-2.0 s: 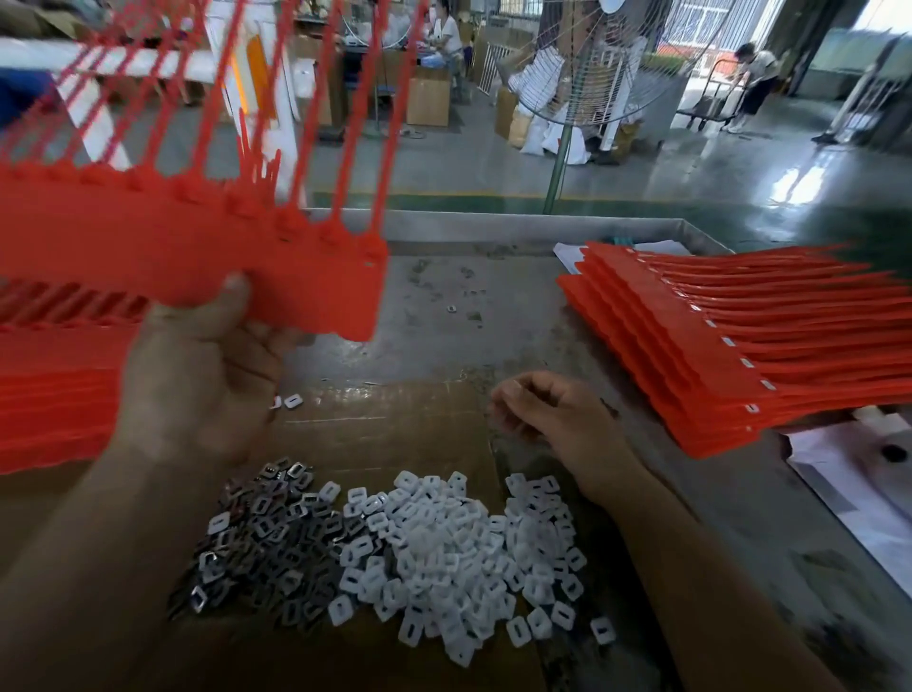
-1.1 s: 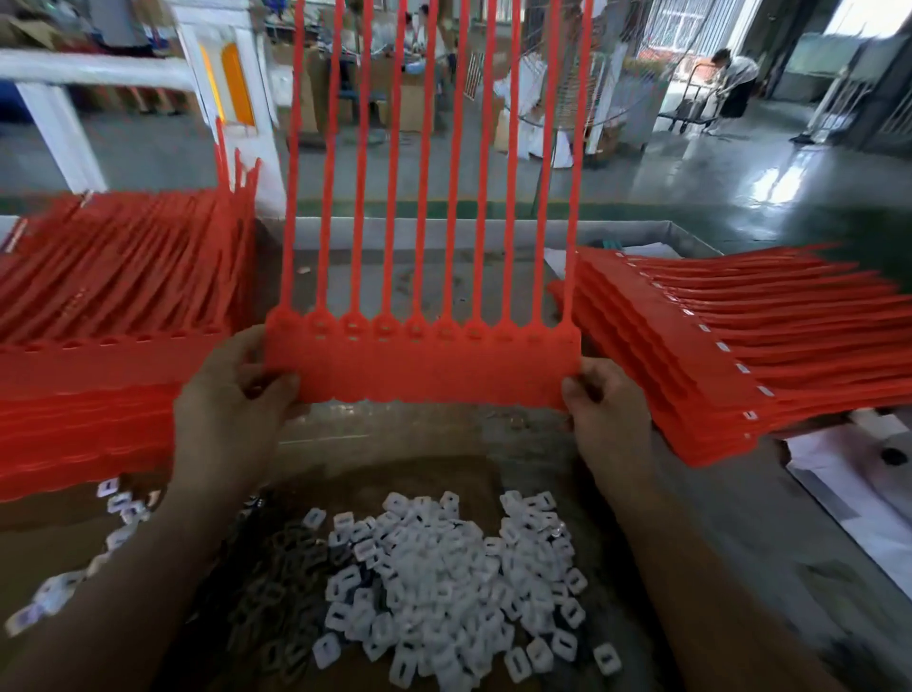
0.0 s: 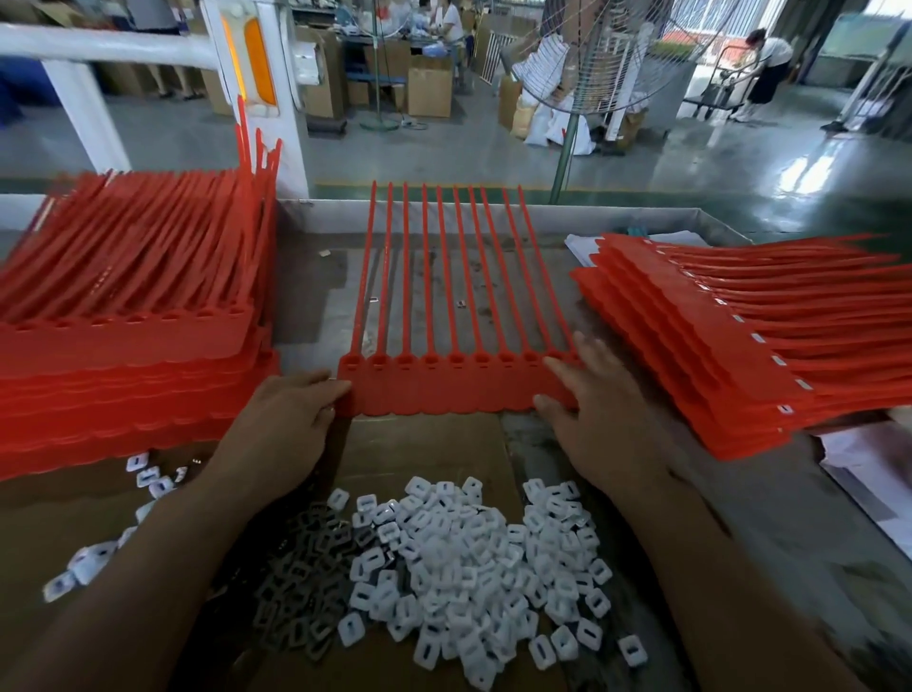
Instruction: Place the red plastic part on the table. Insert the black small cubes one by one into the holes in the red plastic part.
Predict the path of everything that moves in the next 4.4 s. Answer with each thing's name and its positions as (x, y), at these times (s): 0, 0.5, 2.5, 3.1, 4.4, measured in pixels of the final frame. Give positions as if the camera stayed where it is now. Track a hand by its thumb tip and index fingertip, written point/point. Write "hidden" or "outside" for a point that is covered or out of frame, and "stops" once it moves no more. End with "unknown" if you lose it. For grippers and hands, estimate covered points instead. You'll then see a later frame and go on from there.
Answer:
small dark metal insert: hidden hidden (358, 482) (356, 362) (354, 370)
left hand: (327, 397)/(347, 366) (355, 408)/(379, 374) (375, 429)/(393, 395) (385, 423)/(389, 387) (382, 422)/(399, 395)
right hand: (532, 386)/(542, 342) (525, 408)/(529, 370) (355, 475)/(336, 466) (359, 352)/(352, 362) (356, 366)/(338, 361)

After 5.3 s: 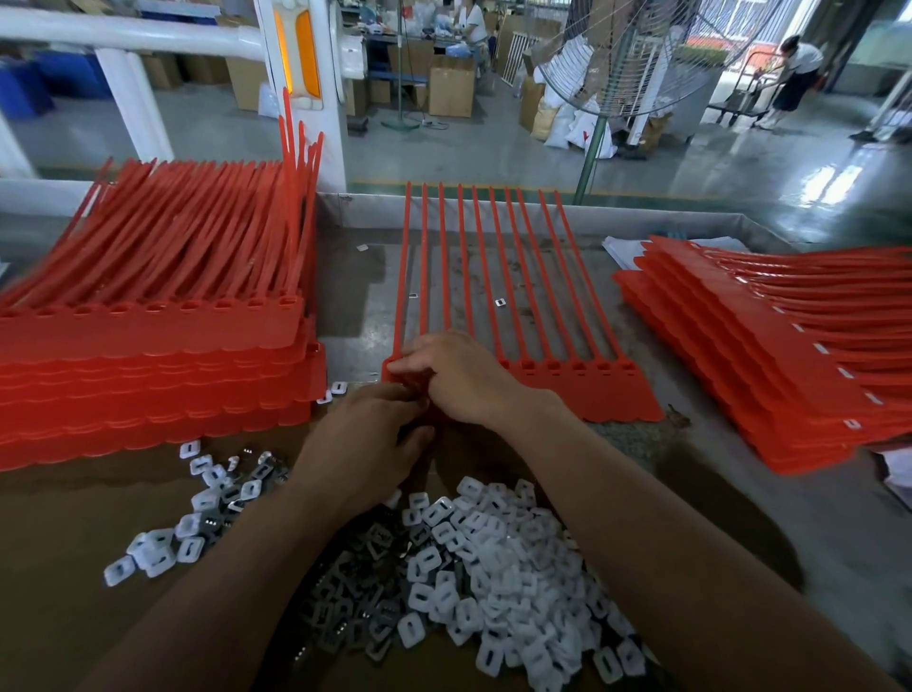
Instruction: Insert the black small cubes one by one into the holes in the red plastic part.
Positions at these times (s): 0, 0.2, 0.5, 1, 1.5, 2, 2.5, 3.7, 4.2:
small dark metal insert: hidden hidden hidden hidden (389, 509) (398, 495) (444, 368) (421, 364) (421, 367)
left hand: (436, 414)/(442, 383) (425, 406)/(437, 383) (409, 405)/(427, 384) (409, 407)/(424, 383) (407, 416)/(425, 383) (414, 413)/(429, 384) (415, 411)/(434, 381) (413, 415)/(435, 379) (424, 439)/(436, 406)
right hand: (425, 374)/(386, 365) (415, 374)/(386, 360) (377, 520)/(364, 503) (373, 536)/(362, 528) (386, 510)/(374, 498) (405, 494)/(387, 482) (445, 369)/(441, 371) (422, 348)/(415, 348) (393, 483)/(384, 478)

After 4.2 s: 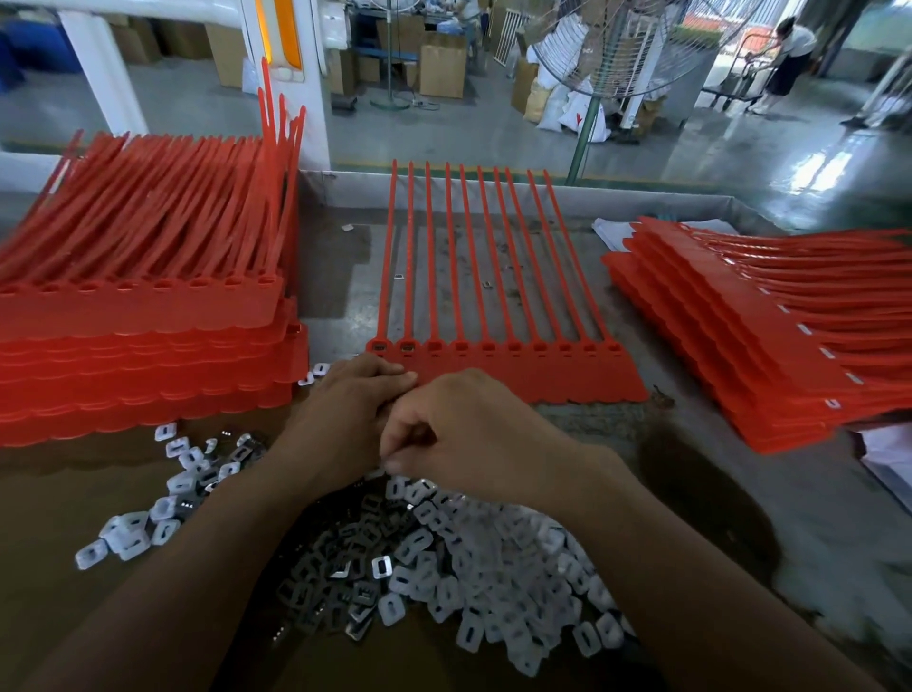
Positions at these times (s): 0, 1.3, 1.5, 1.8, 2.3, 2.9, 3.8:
small dark metal insert: hidden (369, 500) (392, 450) (454, 363) (435, 343) stops
left hand: (411, 417)/(423, 384) (396, 402)/(420, 376) (397, 402)/(421, 379) (397, 391)/(419, 360) (400, 391)/(420, 357) (400, 393)/(422, 357) (410, 396)/(432, 370)
right hand: (378, 458)/(369, 453) (370, 495)/(355, 480) (392, 449)/(383, 444) (452, 363)/(446, 368) (437, 329)/(432, 339) (436, 328)/(435, 330) (403, 423)/(394, 415)

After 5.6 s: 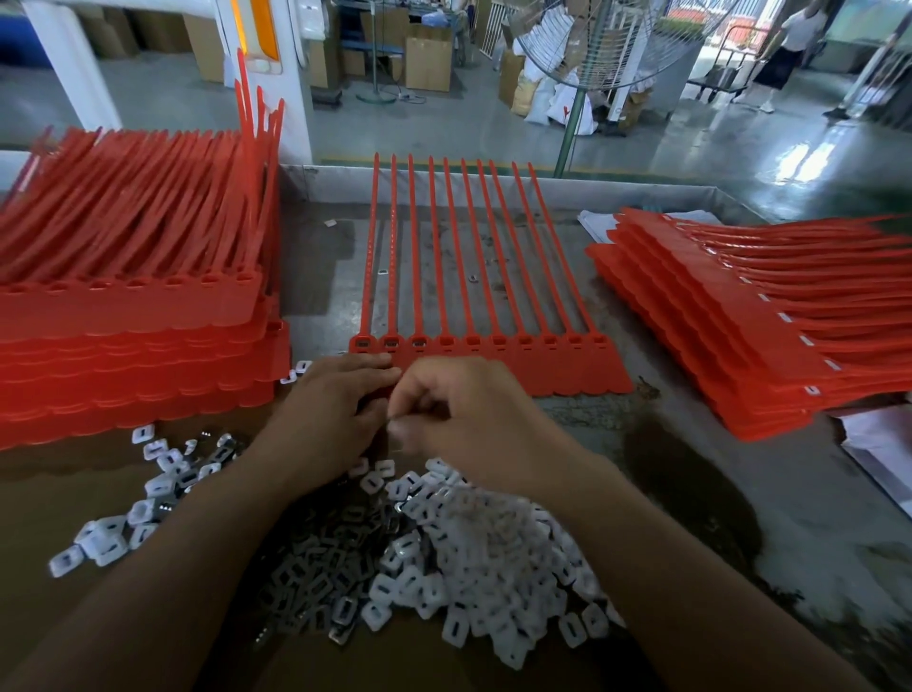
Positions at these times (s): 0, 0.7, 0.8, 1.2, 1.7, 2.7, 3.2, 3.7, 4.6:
small dark metal insert: (388, 421) (447, 341) stops
small dark metal insert: hidden hidden hidden hidden hidden hidden (344, 514) (360, 453) (480, 334)
left hand: (383, 389)/(406, 360) (381, 390)/(401, 354) (381, 391)/(401, 353) (380, 389)/(400, 355) (381, 389)/(401, 352) (382, 393)/(400, 356) (380, 396)/(398, 361) (370, 418)/(400, 369) (383, 389)/(403, 352)
right hand: (386, 425)/(386, 429) (445, 329)/(444, 350) (444, 329)/(442, 348) (458, 335)/(454, 347) (442, 327)/(438, 335) (337, 544)/(322, 517) (340, 503)/(344, 512) (372, 440)/(336, 431) (483, 329)/(473, 332)

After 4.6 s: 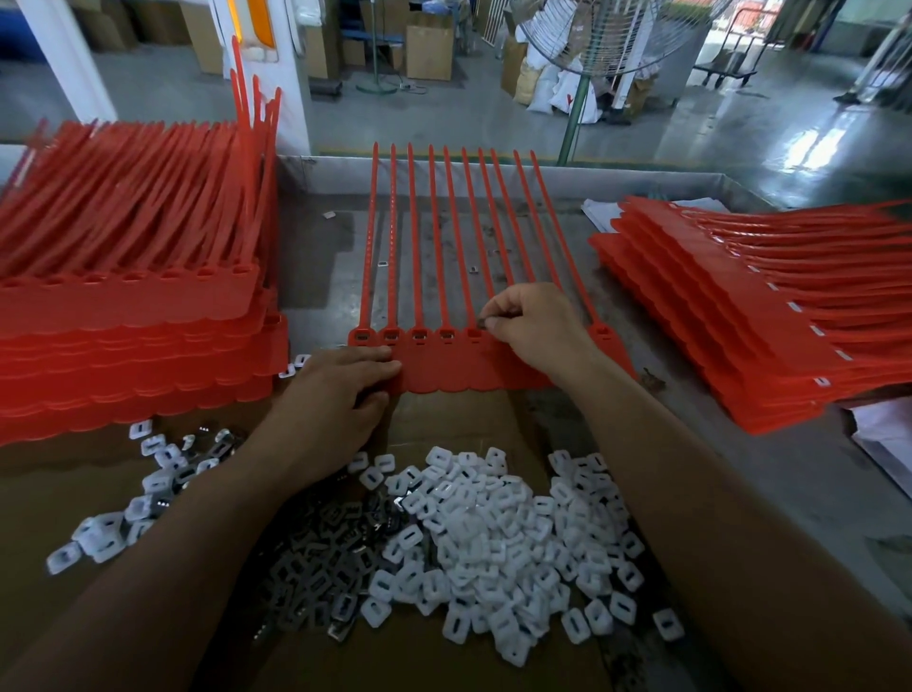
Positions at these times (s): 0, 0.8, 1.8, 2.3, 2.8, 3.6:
small dark metal insert: hidden hidden hidden (324, 537) (382, 423) (500, 328)
left hand: (383, 380)/(403, 341) (381, 381)/(403, 342) (380, 386)/(400, 349) (380, 387)/(398, 348) (374, 397)/(398, 379) (382, 382)/(402, 344)
right hand: (485, 317)/(475, 321) (480, 321)/(476, 326) (317, 555)/(303, 504) (319, 523)/(321, 523) (385, 423)/(374, 422) (502, 320)/(493, 324)

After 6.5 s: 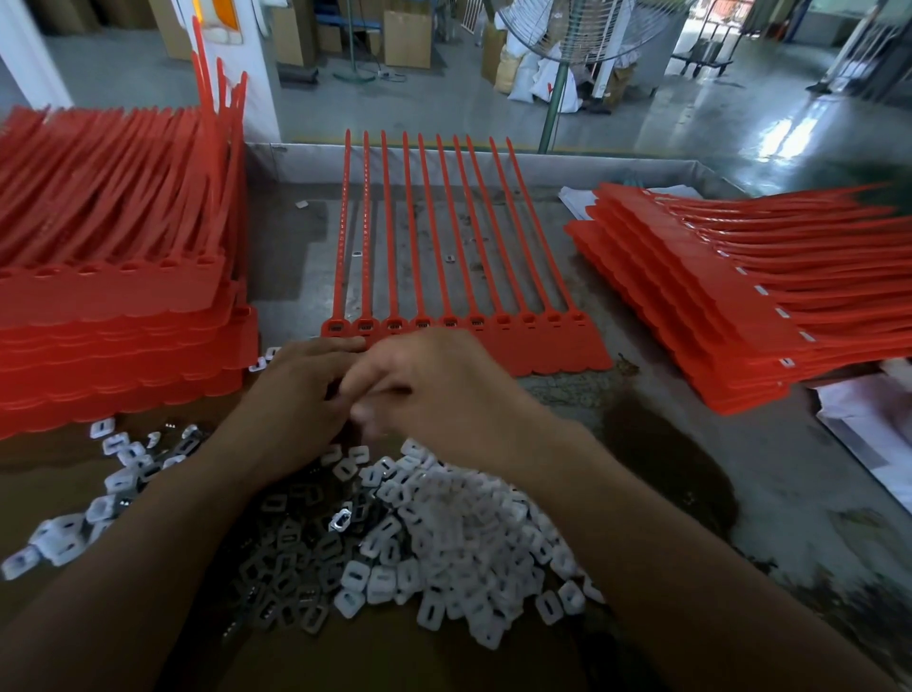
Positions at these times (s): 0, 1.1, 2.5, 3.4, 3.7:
small dark metal insert: (346, 407) (503, 315) hidden (503, 320) (503, 320)
left hand: (355, 380)/(374, 359) (358, 371)/(378, 333) (359, 373)/(379, 336) stops
right hand: (352, 411)/(336, 391) (510, 305)/(496, 317) (406, 346)/(397, 352) (302, 516)/(300, 506) (305, 520)/(302, 507)

